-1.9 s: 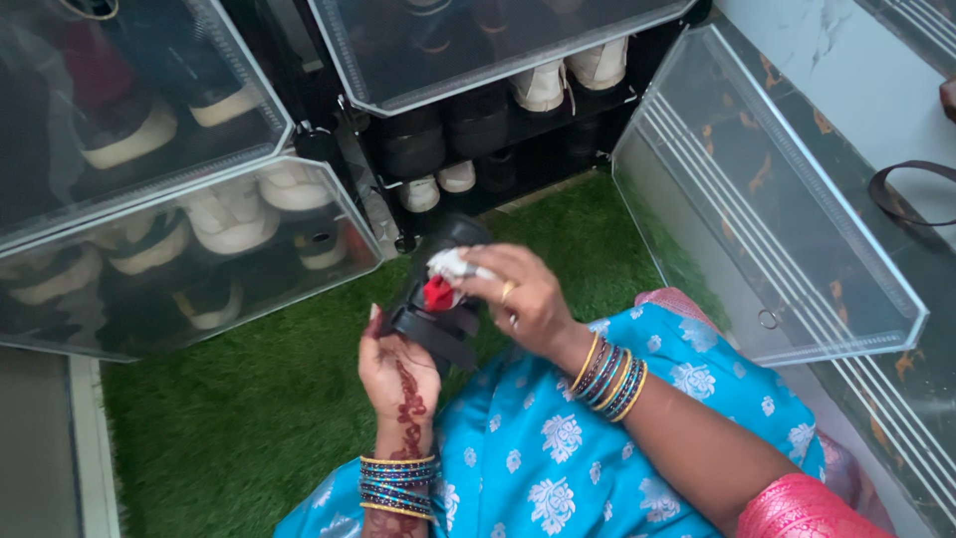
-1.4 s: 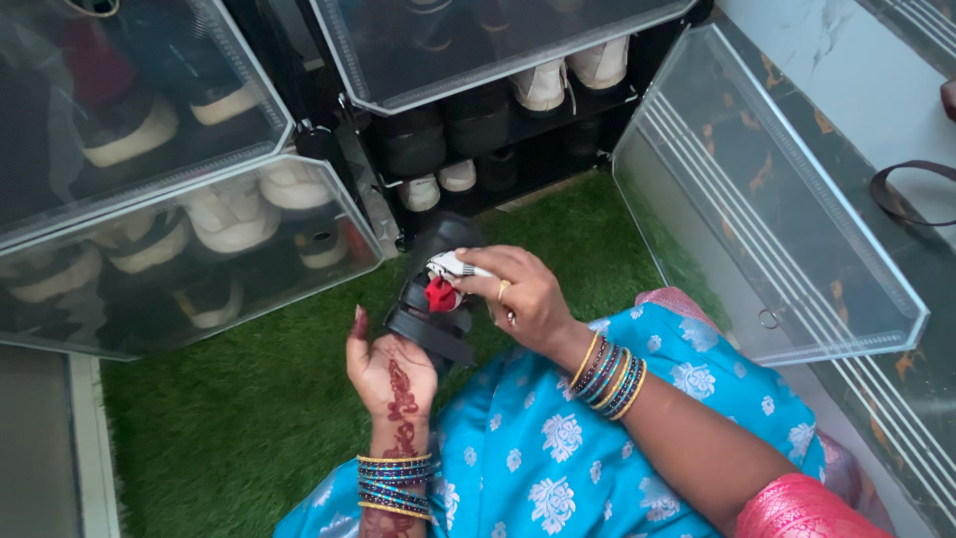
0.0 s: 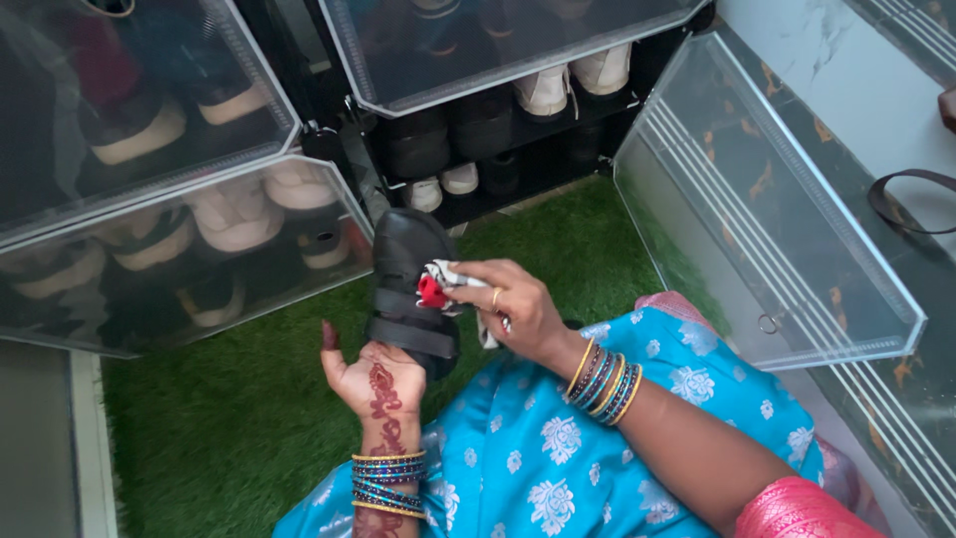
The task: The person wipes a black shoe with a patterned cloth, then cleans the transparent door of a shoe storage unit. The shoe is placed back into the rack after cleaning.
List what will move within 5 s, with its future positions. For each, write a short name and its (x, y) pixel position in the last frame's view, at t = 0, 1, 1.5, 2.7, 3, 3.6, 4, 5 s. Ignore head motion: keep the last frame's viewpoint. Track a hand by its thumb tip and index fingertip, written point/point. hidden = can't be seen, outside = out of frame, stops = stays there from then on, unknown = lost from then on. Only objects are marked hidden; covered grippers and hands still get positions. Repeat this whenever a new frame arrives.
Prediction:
black strap shoe: (412, 291) (402, 293) (391, 292) (440, 310) (422, 319) (434, 303) (417, 314) (406, 322)
red, white and black patterned cloth: (445, 287) (454, 284) (447, 311) (665, 184) (498, 222) (434, 269) (398, 285) (383, 290)
left hand: (327, 327)/(387, 293) (315, 330)/(372, 291) (308, 336)/(365, 294) (445, 321)/(447, 310) (461, 327)/(459, 312) (489, 321)/(489, 312) (494, 333)/(481, 293) (497, 331)/(478, 284)
right hand: (483, 302)/(452, 291) (492, 296)/(460, 284) (481, 311)/(447, 304) (675, 195)/(739, 165) (545, 293)/(548, 225) (472, 305)/(440, 273) (411, 374)/(390, 282) (405, 380)/(379, 288)

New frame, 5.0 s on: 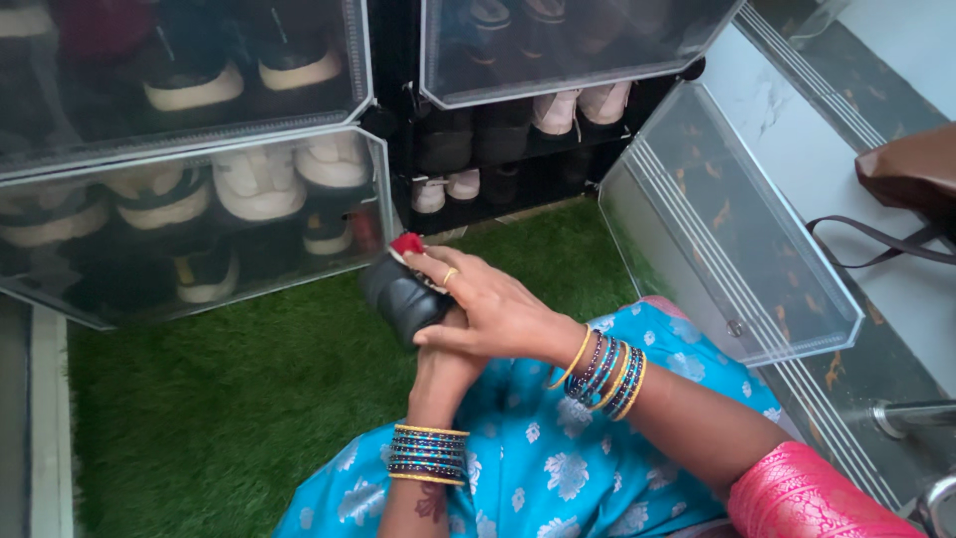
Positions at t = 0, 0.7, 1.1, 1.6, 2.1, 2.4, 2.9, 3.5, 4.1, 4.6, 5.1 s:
black strap shoe: (411, 299) (459, 296) (464, 295) (466, 296) (470, 297) (474, 300) (473, 301) (477, 303) (476, 305) (442, 301) (454, 302)
red, white and black patterned cloth: (414, 256) (445, 281) (445, 278) (450, 278) (454, 278) (458, 277) (459, 281) (463, 281) (464, 285) (448, 263) (444, 266)
transparent shoe rack door: (721, 229) (721, 229) (703, 228) (699, 227) (710, 231) (713, 228) (701, 231) (704, 229) (717, 228) stops
left hand: (497, 314)/(483, 270) (483, 301)/(478, 297) (482, 297)/(479, 295) (488, 299)/(479, 302) (495, 298)/(484, 304) (498, 300)/(487, 307) (501, 302)/(489, 309) (506, 301)/(491, 314) (504, 304)/(491, 312) (506, 316)/(485, 289) (501, 310)/(481, 291)
right hand: (425, 344)/(411, 253) (605, 212)/(654, 146) (718, 227)/(773, 185) (724, 237)/(766, 189) (772, 260)/(808, 257) (780, 267)/(795, 266) (757, 269)/(774, 279) (756, 270)/(789, 269) (634, 300)/(646, 219) (508, 361)/(447, 287) (495, 338)/(444, 284)

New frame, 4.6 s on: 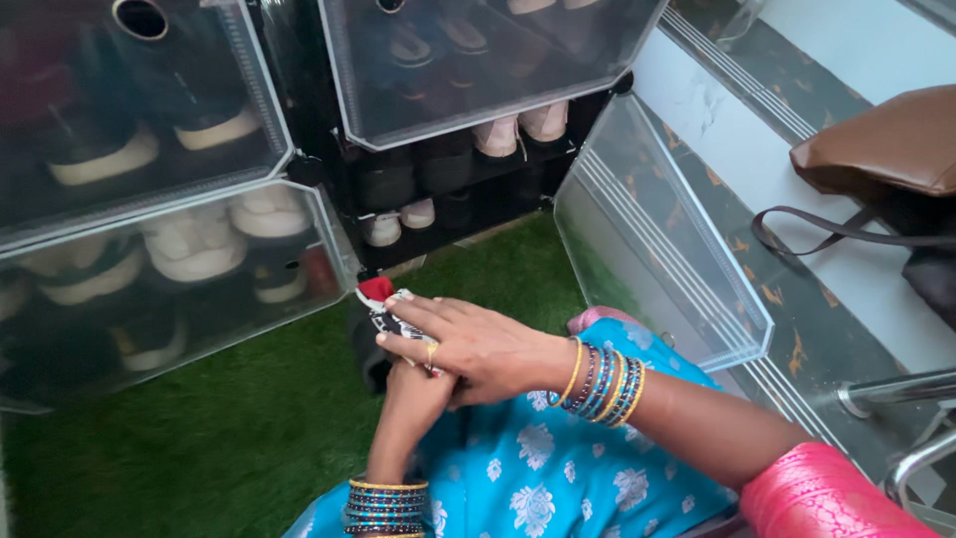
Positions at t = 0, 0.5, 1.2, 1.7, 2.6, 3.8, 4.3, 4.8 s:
black strap shoe: (391, 344) (404, 343) (402, 339) (400, 339) (431, 295) (393, 309) (383, 316) (382, 301)
red, white and black patterned cloth: (388, 308) (385, 310) (389, 304) (397, 302) (382, 292) (402, 284) (381, 261) (434, 266)
left hand: (457, 352)/(435, 325) (452, 346)/(432, 327) (453, 350)/(437, 335) (442, 348)/(443, 344) (357, 352)/(341, 314) (280, 348)/(366, 303) (275, 349)/(359, 307) (282, 351)/(353, 317)
right hand: (455, 403)/(379, 339) (441, 380)/(376, 335) (441, 375)/(384, 328) (438, 372)/(395, 320) (372, 348)/(372, 299) (432, 320)/(405, 299) (407, 298)/(388, 269) (446, 291)/(429, 262)

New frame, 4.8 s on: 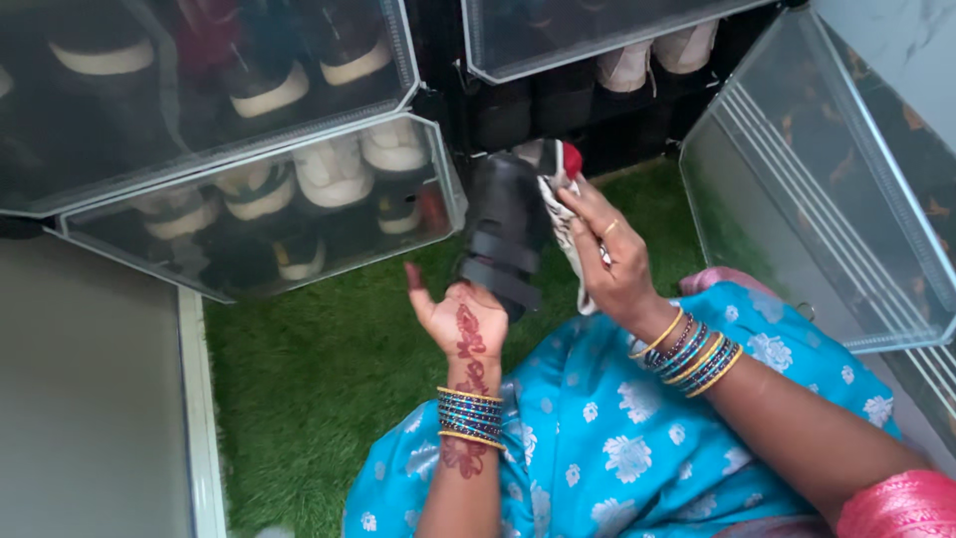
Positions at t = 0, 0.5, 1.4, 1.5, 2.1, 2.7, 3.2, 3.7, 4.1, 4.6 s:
black strap shoe: (502, 236) (515, 250) (508, 231) (507, 237) (503, 237) (489, 240) (515, 281) (515, 285) (521, 276) (537, 222)
red, white and black patterned cloth: (563, 202) (498, 226) (502, 270) (522, 223) (571, 184) (540, 218) (518, 205) (546, 242) (559, 240) (613, 215)
left hand: (413, 274)/(474, 249) (429, 264)/(485, 260) (403, 267)/(482, 242) (412, 277)/(477, 251) (403, 275)/(447, 298) (402, 267)/(466, 238) (469, 261)/(495, 250) (497, 264)/(498, 260) (494, 258)/(500, 264) (501, 253)/(441, 256)
right hand: (573, 228)/(559, 196) (543, 260)/(513, 240) (551, 299)/(513, 286) (559, 263)/(530, 244) (594, 227)/(576, 203) (569, 262)/(543, 235) (521, 235)/(519, 209) (545, 315)/(524, 228) (553, 293)/(548, 230) (571, 246)/(599, 193)

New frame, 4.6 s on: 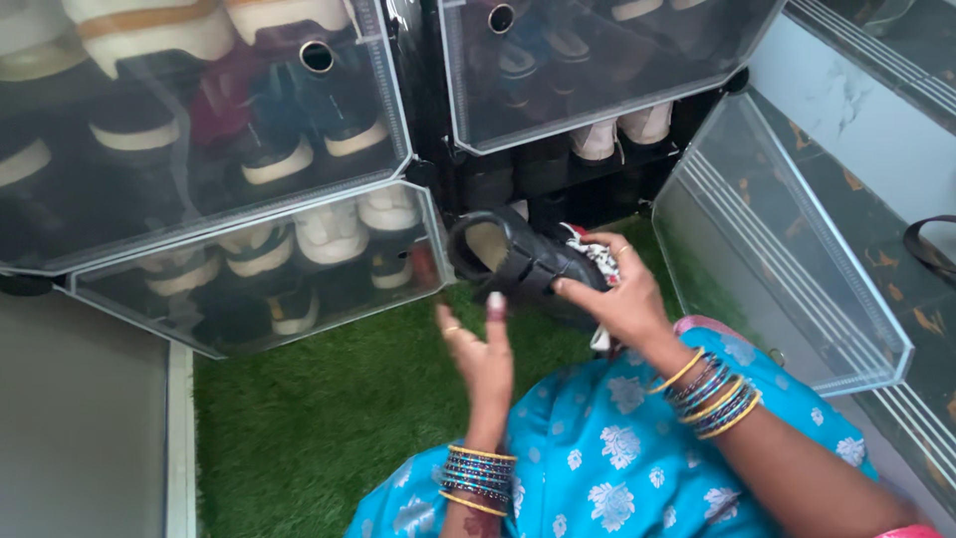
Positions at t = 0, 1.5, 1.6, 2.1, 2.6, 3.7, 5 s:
black strap shoe: (526, 269) (526, 328) (537, 345) (536, 343) (469, 292) (489, 296) (493, 303)
red, white and black patterned cloth: (596, 262) (527, 235) (512, 240) (556, 272) (529, 306) (542, 332) (507, 265)
left hand: (493, 298)/(436, 301) (509, 320)/(502, 289) (521, 328)/(521, 296) (547, 367)/(515, 303) (502, 317)/(496, 302) (477, 319)/(496, 307) (484, 324)/(506, 307)
right hand: (558, 291)/(582, 242) (541, 284)/(531, 236) (522, 280)/(511, 234) (554, 289)/(533, 272) (527, 326)/(534, 283) (558, 351)/(543, 330) (522, 309)/(513, 265)

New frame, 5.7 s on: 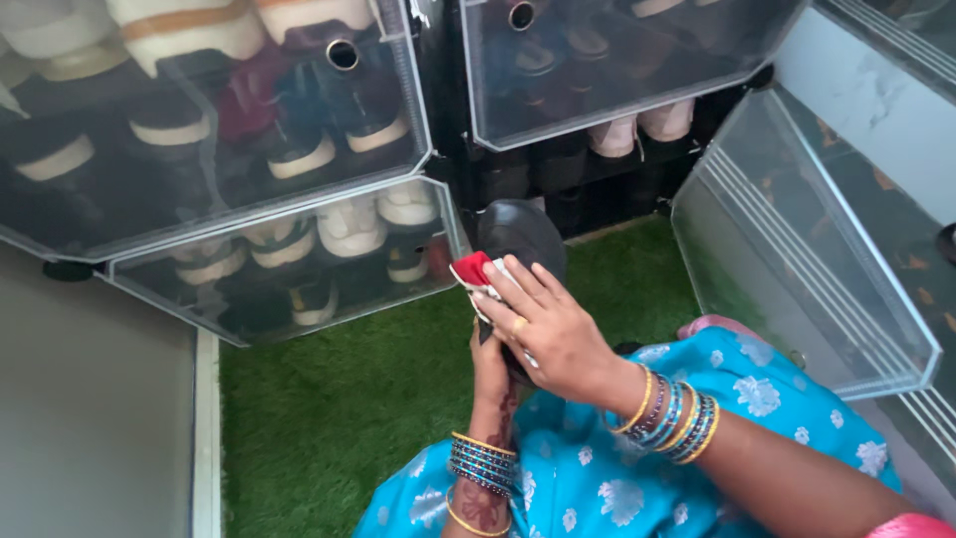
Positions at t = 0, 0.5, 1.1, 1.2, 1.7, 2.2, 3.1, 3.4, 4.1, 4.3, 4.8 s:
black strap shoe: (518, 276) (521, 280) (534, 295) (531, 311) (534, 294) (537, 304) (494, 301) (498, 295) (504, 283) (517, 282) (548, 290)
red, white and black patterned cloth: (478, 276) (560, 195) (543, 197) (487, 238) (550, 238) (530, 207) (501, 249) (532, 313) (563, 296) (596, 281) (589, 308)
left hand: (495, 316)/(498, 291) (512, 321)/(484, 280) (530, 327)/(497, 284) (538, 333)/(496, 288) (526, 317)/(490, 281) (499, 326)/(520, 312) (470, 318)/(495, 294) (472, 318)/(501, 300) (479, 300)/(508, 280) (491, 285)/(525, 271) (539, 289)/(565, 282)
right hand: (505, 337)/(477, 293) (581, 237)/(568, 203) (568, 216)/(552, 186) (527, 279)/(498, 254) (587, 257)/(569, 251) (550, 245)/(538, 203) (521, 299)/(509, 252) (556, 359)/(537, 318) (577, 355)/(566, 306) (627, 317)/(614, 284) (623, 362)/(594, 333)

